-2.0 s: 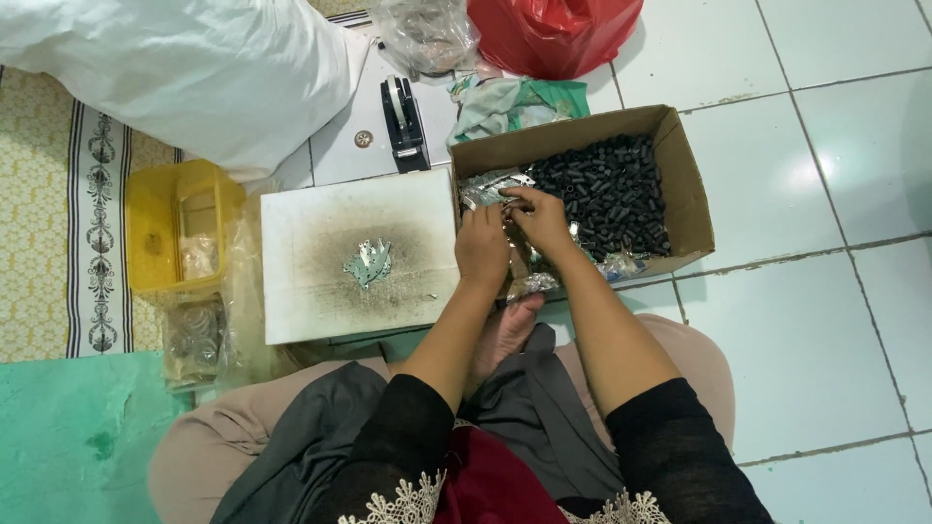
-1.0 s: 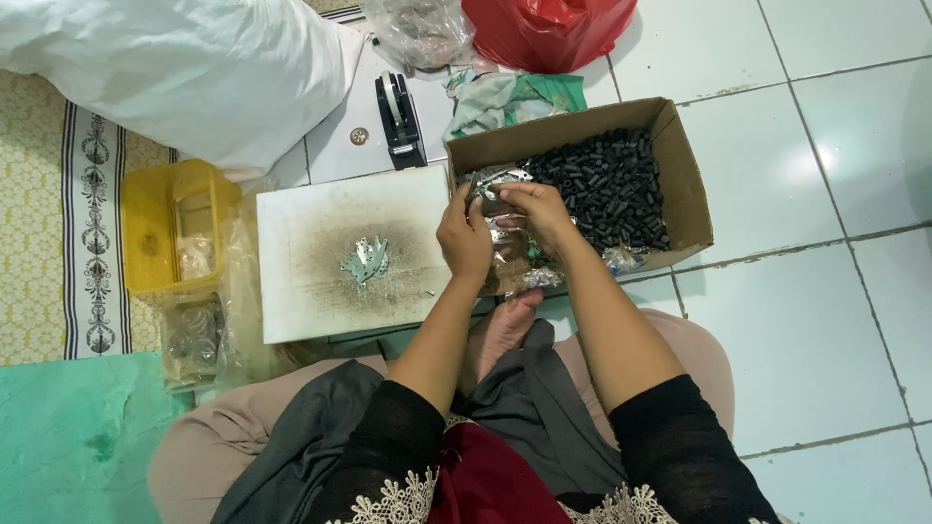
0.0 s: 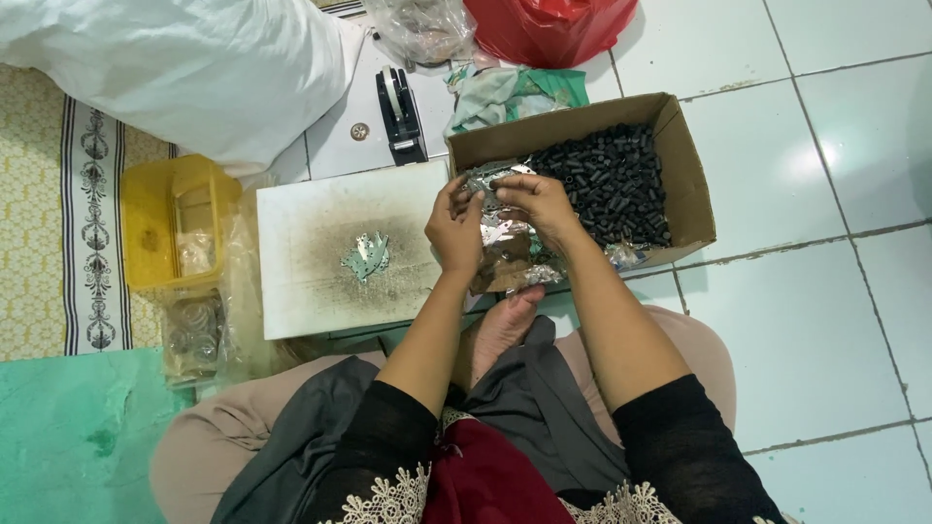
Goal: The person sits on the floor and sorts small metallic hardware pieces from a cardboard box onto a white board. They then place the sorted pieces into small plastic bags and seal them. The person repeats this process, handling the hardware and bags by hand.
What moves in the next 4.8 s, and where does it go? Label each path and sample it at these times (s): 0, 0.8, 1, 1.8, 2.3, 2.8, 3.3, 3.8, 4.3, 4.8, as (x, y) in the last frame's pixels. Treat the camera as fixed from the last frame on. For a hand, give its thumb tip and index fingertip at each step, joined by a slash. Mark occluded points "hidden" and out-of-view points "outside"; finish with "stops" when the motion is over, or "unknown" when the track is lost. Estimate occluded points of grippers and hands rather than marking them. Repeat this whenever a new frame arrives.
small handful of flat metal pieces: (485, 186) (480, 189) (459, 197) (345, 276) (369, 252) (376, 250) (376, 250) (376, 250) (376, 250) hidden
left hand: (480, 193)/(460, 178) (479, 200)/(462, 180) (469, 197)/(453, 179) (349, 277)/(319, 262) (347, 271)/(326, 247) (365, 265)/(361, 253) (499, 240)/(503, 237) (499, 224)/(499, 221) (500, 222)/(499, 221) (504, 210)/(503, 216)
right hand: (496, 195)/(498, 181) (485, 205)/(490, 179) (498, 221)/(490, 214) (511, 225)/(504, 219) (391, 263)/(389, 246) (503, 215)/(496, 201) (513, 231)/(499, 212) (513, 214)/(505, 208) (514, 223)/(505, 200) (522, 212)/(512, 186)

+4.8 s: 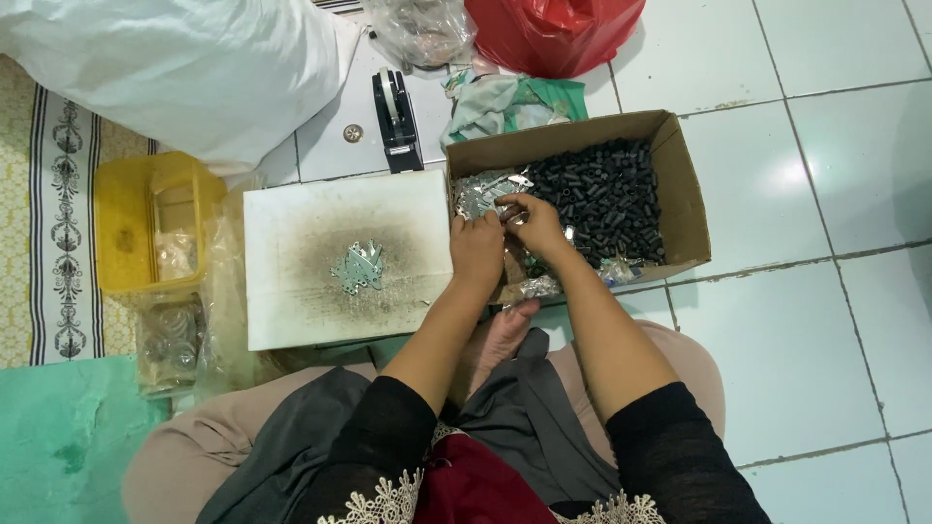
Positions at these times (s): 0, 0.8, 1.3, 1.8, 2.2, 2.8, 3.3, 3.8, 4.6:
small handful of flat metal pieces: (505, 214) (494, 193) (485, 192) (487, 195) (482, 192) (453, 221) (392, 250) (372, 250) (372, 250)
left hand: (492, 224)/(491, 231) (477, 204)/(466, 197) (469, 201)/(465, 194) (486, 212)/(468, 190) (480, 212)/(467, 190) (462, 226)/(444, 211) (373, 249)/(365, 231) (240, 286)/(245, 265) (251, 312)/(231, 291)
right hand: (510, 227)/(500, 199) (500, 202)/(511, 170) (502, 204)/(510, 176) (493, 208)/(504, 181) (504, 183)/(505, 181) (464, 236)/(471, 220) (402, 260)/(411, 240) (411, 248)/(406, 233) (233, 299)/(234, 248)

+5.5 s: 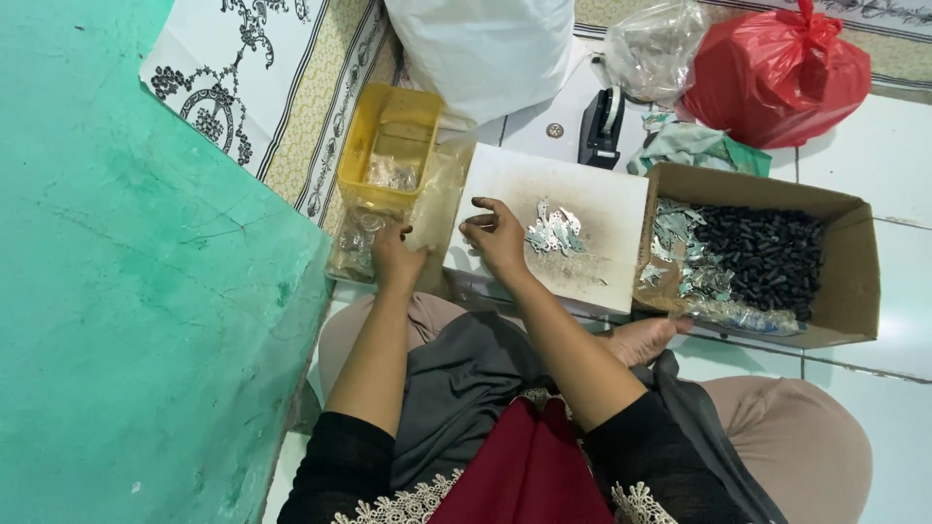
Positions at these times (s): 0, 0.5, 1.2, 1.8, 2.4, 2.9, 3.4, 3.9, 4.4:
small clear plastic bag: (428, 233) (443, 264) (575, 305) (602, 295) (536, 331) (556, 276) (556, 281) (552, 292) (559, 307)
left hand: (427, 248)/(406, 229) (444, 250)/(439, 229) (570, 330)/(563, 278) (526, 296)/(519, 296) (482, 289)/(484, 282) (596, 341)/(563, 308) (544, 295)/(530, 293) (550, 319)/(549, 319) (535, 312)/(544, 291)
right hand: (459, 228)/(472, 204) (467, 272)/(470, 223) (595, 302)/(585, 289) (686, 284)/(715, 252) (574, 350)/(572, 337) (581, 301)/(598, 274) (553, 338)/(578, 274) (582, 314)/(578, 270) (556, 337)/(558, 275)

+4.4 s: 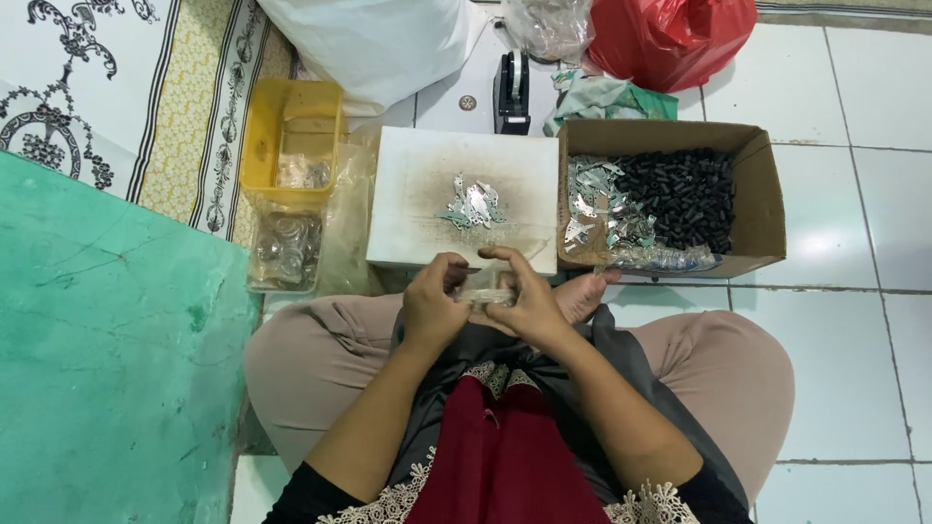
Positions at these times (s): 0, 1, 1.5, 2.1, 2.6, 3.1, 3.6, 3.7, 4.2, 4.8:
small clear plastic bag: (481, 282) (471, 273) (433, 239) (419, 218) (422, 219) (424, 222) stops
pile of flat silver metal pieces: (473, 205) (473, 205) (473, 205) (465, 206) (470, 201) (473, 204) (483, 203) (484, 201) (467, 194) (429, 213)
left hand: (464, 291)/(467, 269) (452, 287)/(443, 245) (419, 251)/(427, 253) (410, 229)/(408, 219) (412, 230)/(415, 213) (412, 233)/(415, 217) (414, 229)/(415, 210) (415, 229)/(415, 210) (418, 230)/(417, 212) (428, 229)/(424, 211)
right hand: (481, 313)/(474, 251) (469, 299)/(468, 239) (448, 260)/(443, 203) (459, 237)/(468, 194) (476, 225)/(468, 213) (500, 196)/(489, 190) (517, 187)/(510, 176) (520, 188)/(513, 177) (483, 188)/(476, 177) (438, 222)/(422, 207)

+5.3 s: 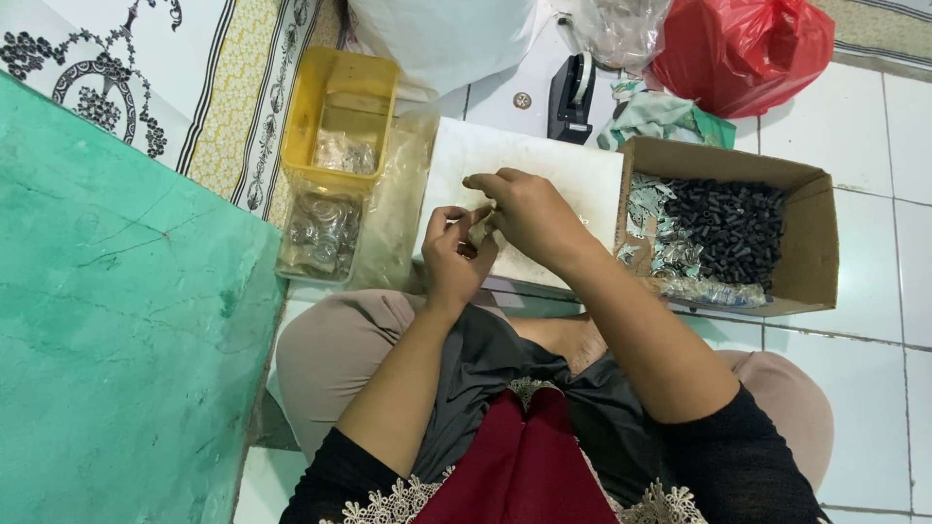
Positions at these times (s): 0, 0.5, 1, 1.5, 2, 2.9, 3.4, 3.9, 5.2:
small clear plastic bag: (479, 226) (482, 213) (463, 212) (490, 218) (495, 223) (496, 226) (493, 228) stops
pile of flat silver metal pieces: (506, 215) (517, 211) (517, 211) (520, 212) (530, 204) (497, 187) (492, 221) (523, 212) (495, 215)
left hand: (483, 234)/(483, 207) (471, 230)/(467, 196) (455, 220)/(449, 191) (480, 227)/(472, 200) (482, 229)/(476, 204) (496, 233)/(483, 202) (496, 235)/(484, 205) (477, 229)/(468, 200) (485, 234)/(474, 203)
right hand: (497, 222)/(473, 186) (498, 221)/(493, 180) (519, 190)/(520, 166) (521, 230)/(519, 208) (529, 227)/(536, 178) (495, 199)/(509, 174) (494, 220)/(497, 199) (563, 202)/(562, 181) (491, 219)/(491, 188)

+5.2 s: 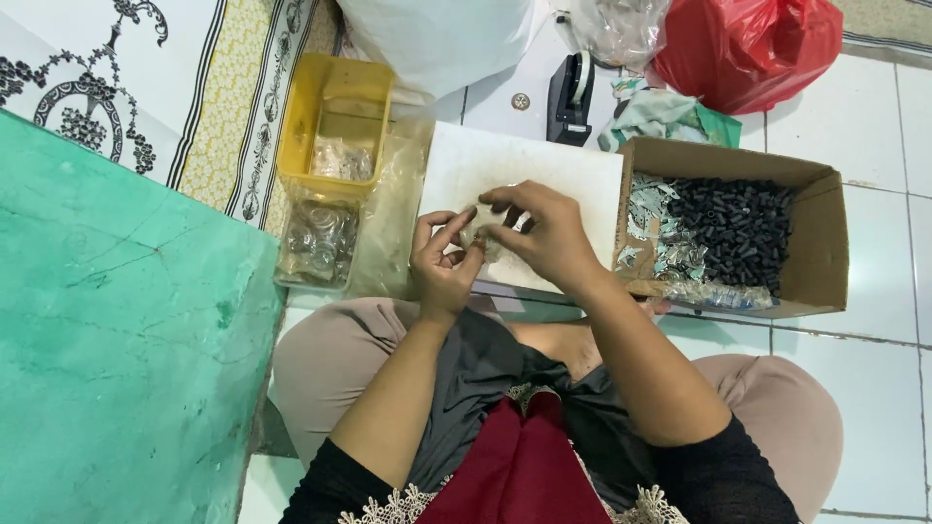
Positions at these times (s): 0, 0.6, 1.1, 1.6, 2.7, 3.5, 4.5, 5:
pile of flat silver metal pieces: (488, 224) (510, 227) (524, 229) (524, 221) (493, 226) (477, 237) stops
right hand: (485, 227)/(483, 196) (517, 247)/(499, 221) (535, 239)/(523, 206) (533, 241)/(520, 205) (488, 212)/(503, 175) (508, 235)/(505, 210) (529, 216)/(525, 175) (483, 221)/(501, 168)

